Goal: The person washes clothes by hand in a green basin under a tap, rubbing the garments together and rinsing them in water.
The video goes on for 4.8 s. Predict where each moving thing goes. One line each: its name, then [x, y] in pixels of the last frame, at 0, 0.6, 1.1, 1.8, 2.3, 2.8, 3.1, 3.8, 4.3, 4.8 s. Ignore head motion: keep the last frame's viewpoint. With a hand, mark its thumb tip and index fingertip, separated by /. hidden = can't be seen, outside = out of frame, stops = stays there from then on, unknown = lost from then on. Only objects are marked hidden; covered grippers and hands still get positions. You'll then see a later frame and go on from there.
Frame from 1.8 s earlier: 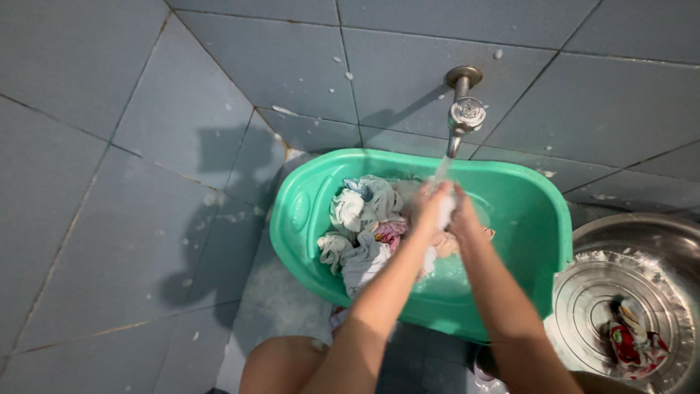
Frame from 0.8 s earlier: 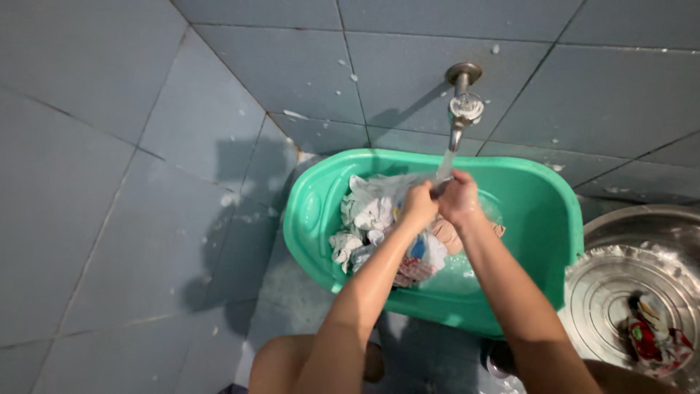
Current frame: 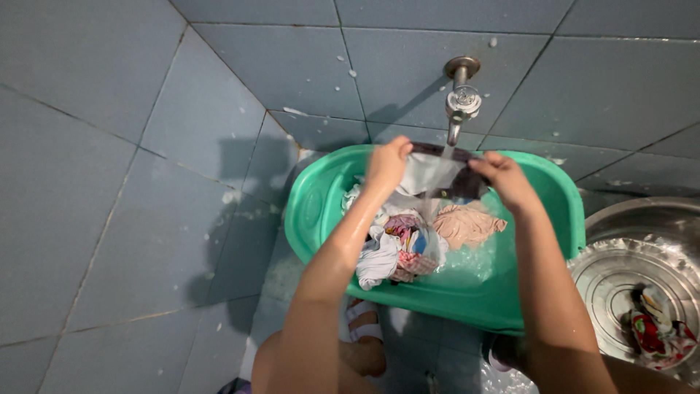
white and dark garment with yellow and blue print: [440, 175] [448, 207] [443, 200] [431, 203] [431, 178] [420, 192] [431, 194] [427, 223] [418, 295] [648, 257]
left hand: [413, 148]/[410, 147] [420, 177]/[425, 168] [426, 176]/[421, 166] [433, 195]/[428, 166] [429, 164]/[427, 159] [418, 181]/[424, 179] [426, 173]/[428, 168] [441, 210]/[450, 210] [464, 277]/[460, 279] [432, 186]/[433, 191]
right hand: [470, 167]/[477, 175] [475, 197]/[470, 173] [460, 173]/[454, 172] [444, 172]/[448, 174] [424, 201]/[433, 178] [436, 200]/[434, 189] [458, 201]/[442, 199] [421, 251]/[409, 243] [409, 313]/[405, 311] [578, 255]/[583, 257]

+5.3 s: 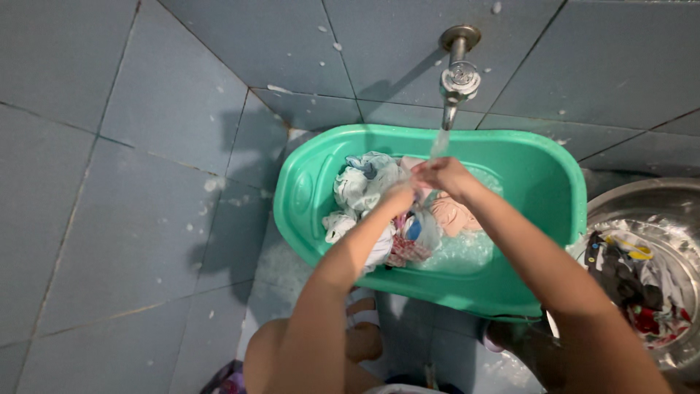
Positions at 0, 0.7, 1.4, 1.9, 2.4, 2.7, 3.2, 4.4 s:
small pink ruffled garment: [404, 210] [435, 188] [428, 185] [441, 187] [430, 178] [443, 175] [440, 206] [595, 282]
small light blue and white garment: [364, 165] [364, 165] [364, 165] [364, 165] [364, 165] [364, 165] [364, 165] [422, 171]
left hand: [416, 191]/[418, 193] [446, 170]/[442, 173] [434, 163]/[431, 166] [437, 177]/[438, 172] [429, 165]/[428, 161] [450, 171]/[446, 153] [442, 174]/[444, 193] [417, 168]/[413, 163]
right hand: [421, 176]/[418, 172] [440, 169]/[428, 168] [428, 170]/[421, 176] [429, 193]/[438, 174] [429, 194]/[430, 182] [432, 196]/[426, 187] [427, 213]/[430, 208] [433, 177]/[433, 166]

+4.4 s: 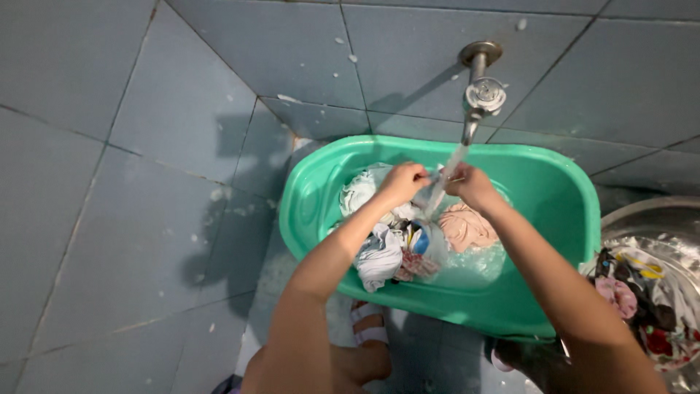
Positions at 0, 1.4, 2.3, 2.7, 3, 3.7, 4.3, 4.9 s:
small light blue and white garment: [433, 184] [434, 203] [439, 194] [434, 193] [442, 188] [451, 206] [451, 204] [462, 219]
left hand: [427, 180]/[423, 175] [433, 194]/[425, 181] [437, 186]/[437, 185] [422, 194]/[429, 182] [439, 186]/[436, 180] [476, 202]/[467, 204] [433, 194]/[424, 195] [465, 200]/[459, 202]
right hand: [443, 189]/[443, 178] [449, 200]/[455, 190] [443, 190]/[446, 187] [450, 192]/[445, 187] [432, 199]/[450, 181] [445, 187]/[431, 189] [475, 182]/[455, 187] [465, 191]/[459, 181]

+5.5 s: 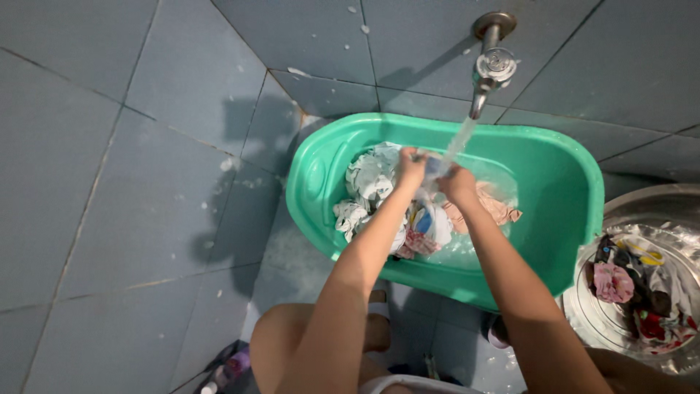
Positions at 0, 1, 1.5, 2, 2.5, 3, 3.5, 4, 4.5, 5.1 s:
small light blue and white garment: [434, 172] [460, 199] [643, 235] hidden hidden hidden hidden hidden hidden hidden
pink checked garment: [418, 243] [411, 244] [408, 244] [424, 197] [438, 182] [442, 179] [448, 168] [446, 147] [433, 157] [434, 164]
left hand: [434, 157]/[425, 153] [460, 175]/[466, 181] [423, 235]/[418, 229] [430, 156]/[431, 146] [438, 150]/[432, 144] [436, 153]/[436, 150] [422, 163]/[423, 161] [437, 151]/[430, 152] [435, 151]/[432, 148] [435, 159]/[431, 149]
right hand: [437, 179]/[441, 171] [445, 206]/[446, 201] [586, 207]/[595, 197] [424, 189]/[432, 181] [431, 167]/[442, 164] [446, 176]/[447, 165] [440, 172]/[441, 164] [426, 176]/[429, 161] [441, 147]/[429, 152] [423, 175]/[426, 164]

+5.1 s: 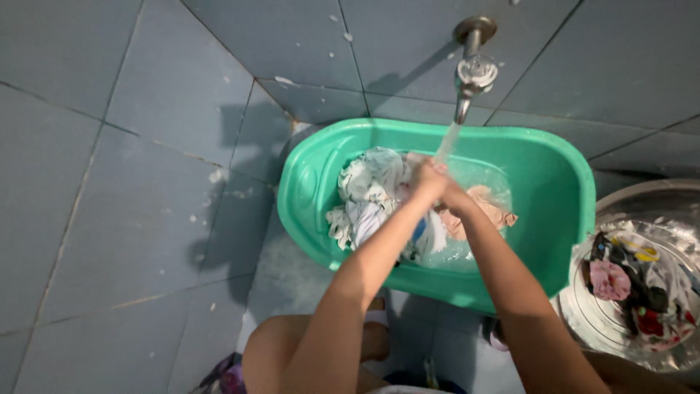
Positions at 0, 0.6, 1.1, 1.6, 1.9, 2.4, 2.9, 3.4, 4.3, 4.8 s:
pink checked garment: [440, 186] [439, 187] [444, 202] [467, 237] [656, 293] [654, 299] stops
small white garment with dark trim: [408, 259] [408, 259] [408, 259] [408, 259] [407, 250] [432, 225] [447, 186] [432, 181] [445, 193] [433, 188]
left hand: [440, 176]/[435, 166] [443, 171]/[438, 166] [455, 183]/[447, 182] [453, 217]/[450, 222] [408, 267]/[404, 266] [441, 200]/[440, 192] [455, 160]/[447, 154] [425, 158]/[422, 155] [431, 188]/[423, 193] [427, 173]/[432, 169]
right hand: [428, 193]/[431, 181] [437, 204]/[438, 183] [433, 216]/[431, 206] [475, 241]/[472, 233] [638, 246]/[644, 240] [464, 213]/[463, 198] [447, 162]/[438, 166] [437, 158]/[430, 174] [450, 177]/[447, 184] [436, 185]/[440, 181]

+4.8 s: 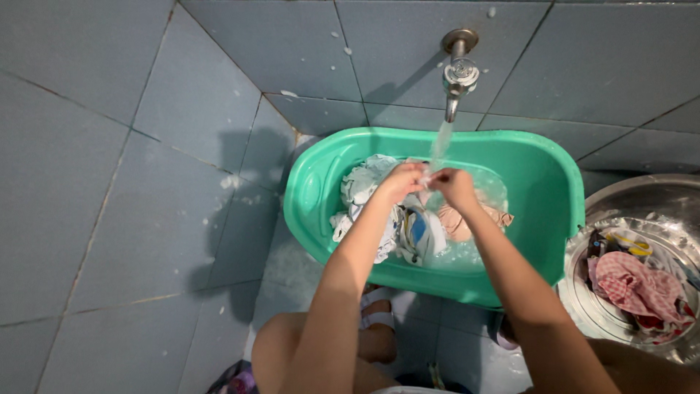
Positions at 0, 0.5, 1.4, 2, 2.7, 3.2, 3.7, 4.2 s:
small white garment with dark trim: [428, 184] [431, 175] [432, 175] [443, 187] [441, 187] [427, 194] [428, 178] [449, 187]
left hand: [422, 172]/[427, 167] [424, 164]/[423, 157] [430, 150]/[430, 144] [439, 172]/[437, 174] [444, 174]/[442, 170] [431, 173]/[426, 172] [421, 164]/[418, 162] [459, 185]/[451, 175]
right hand: [431, 183]/[434, 179] [441, 174]/[441, 170] [440, 168]/[433, 160] [450, 175]/[435, 172] [424, 170]/[414, 170] [416, 181]/[411, 181] [435, 183]/[434, 170] [433, 210]/[428, 198]

